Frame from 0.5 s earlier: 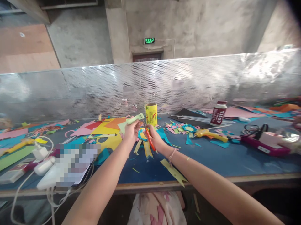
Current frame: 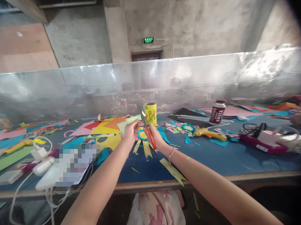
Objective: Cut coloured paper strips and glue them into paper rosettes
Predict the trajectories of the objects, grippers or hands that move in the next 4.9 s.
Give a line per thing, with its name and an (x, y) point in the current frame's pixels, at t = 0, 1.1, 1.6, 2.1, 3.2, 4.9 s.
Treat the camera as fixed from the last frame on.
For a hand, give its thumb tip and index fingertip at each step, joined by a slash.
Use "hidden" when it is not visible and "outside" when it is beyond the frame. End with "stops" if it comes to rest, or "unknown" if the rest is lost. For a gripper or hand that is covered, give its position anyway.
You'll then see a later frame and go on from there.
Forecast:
red and yellow scissors: (150, 134) (178, 136) stops
pale green paper strip: (134, 119) (146, 128) (145, 129) (144, 129) (142, 132) (140, 132)
yellow hot glue gun: (207, 133) (201, 132) (203, 125) (205, 117) (161, 128) (155, 130)
left hand: (138, 120)/(135, 117) (148, 132)/(144, 128) (146, 130)/(143, 131) (146, 129)/(143, 130) (143, 132)/(141, 137) (138, 134)/(138, 138)
right hand: (143, 129)/(145, 129) (202, 130)/(208, 131) unknown

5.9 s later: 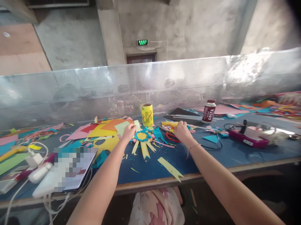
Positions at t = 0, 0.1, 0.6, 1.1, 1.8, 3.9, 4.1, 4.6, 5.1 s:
pale green paper strip: (137, 126) (138, 124) (138, 121) (134, 131) (126, 152) stops
yellow hot glue gun: (171, 128) (173, 127) (176, 131) stops
left hand: (136, 127)/(135, 130) (137, 126)/(136, 129) (140, 124)/(141, 128) (143, 116)/(147, 123) (147, 97)/(146, 111) outside (106, 154)/(100, 163) (148, 184)/(141, 184) (148, 185)/(148, 185)

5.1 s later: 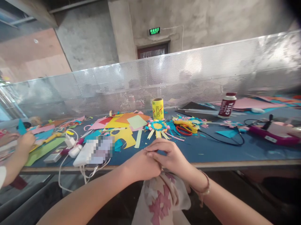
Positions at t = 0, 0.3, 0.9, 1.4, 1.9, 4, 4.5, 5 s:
pale green paper strip: (138, 139) (138, 139) (138, 139) (138, 139) (138, 139) (145, 113) (146, 121) (145, 120)
left hand: (157, 165)/(157, 166) (158, 164)/(157, 165) (158, 166)/(157, 166) (158, 169)/(157, 170) (136, 196)/(133, 200) (148, 116)/(145, 115) (147, 118)/(145, 118) (144, 118)/(143, 117)
right hand: (149, 152)/(145, 152) (152, 150)/(147, 154) (152, 148)/(150, 151) (155, 150)/(154, 157) (170, 138)/(175, 149) (227, 150)/(224, 149) (182, 126)/(187, 128) unknown

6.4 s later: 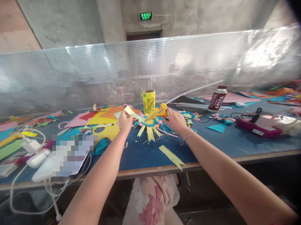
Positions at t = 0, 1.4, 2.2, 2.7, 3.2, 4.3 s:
pale green paper strip: (135, 115) (137, 116) (136, 111) (139, 114) (143, 116) (146, 117)
yellow hot glue gun: (158, 112) (175, 112) (177, 117) (177, 117) (177, 117) hidden
left hand: (133, 115)/(131, 111) (135, 115)/(134, 113) (141, 117)/(138, 116) (142, 115)/(141, 115) (145, 117)/(146, 116) (146, 118)/(149, 118)
right hand: (162, 116)/(165, 115) (173, 115)/(175, 114) (143, 118)/(143, 119) (143, 116)/(145, 118) (145, 115)/(146, 118) (146, 113)/(148, 117)

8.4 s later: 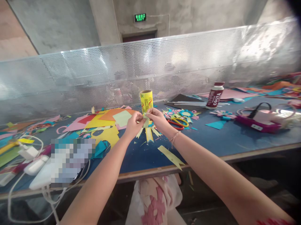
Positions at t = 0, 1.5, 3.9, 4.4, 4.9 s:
blue and yellow paper rosette: (148, 126) (148, 126) (143, 122) stops
right hand: (145, 114)/(148, 115) (145, 115)/(148, 115) (138, 126)/(136, 126) (137, 126)/(136, 128) (143, 117)/(141, 119)

